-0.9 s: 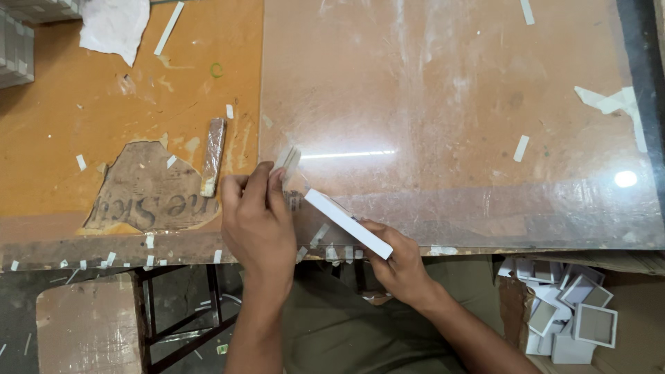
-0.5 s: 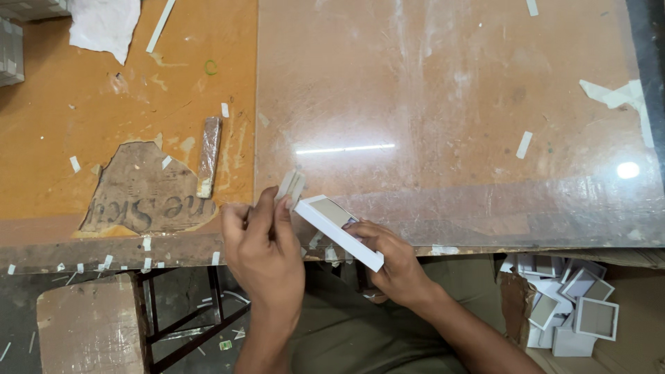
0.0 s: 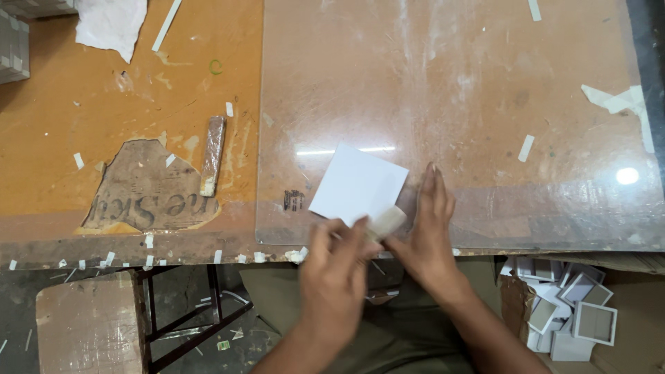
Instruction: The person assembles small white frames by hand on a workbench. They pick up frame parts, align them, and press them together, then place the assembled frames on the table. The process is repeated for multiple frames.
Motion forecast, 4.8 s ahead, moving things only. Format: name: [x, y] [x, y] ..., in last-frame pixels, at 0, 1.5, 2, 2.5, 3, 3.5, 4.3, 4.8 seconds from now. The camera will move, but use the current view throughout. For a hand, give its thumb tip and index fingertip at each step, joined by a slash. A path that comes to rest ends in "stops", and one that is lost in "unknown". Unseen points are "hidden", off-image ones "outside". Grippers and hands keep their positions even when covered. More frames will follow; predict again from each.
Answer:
flat translucent scraper tool: [382, 224] [340, 152] [339, 151] [338, 150] [337, 148] [342, 149] hidden hidden
left hand: [362, 251]/[366, 219] [335, 156]/[333, 146] [336, 157]/[332, 149] [334, 156]/[331, 148] [334, 155]/[330, 145] [333, 155]/[336, 145] [335, 202]/[336, 187] [361, 230]/[372, 219]
right hand: [370, 234]/[421, 167] [363, 238]/[385, 164] [364, 239]/[385, 165] [363, 239]/[387, 163] [362, 237]/[388, 158] [357, 228]/[396, 150] [355, 228]/[405, 149] [362, 231]/[404, 155]

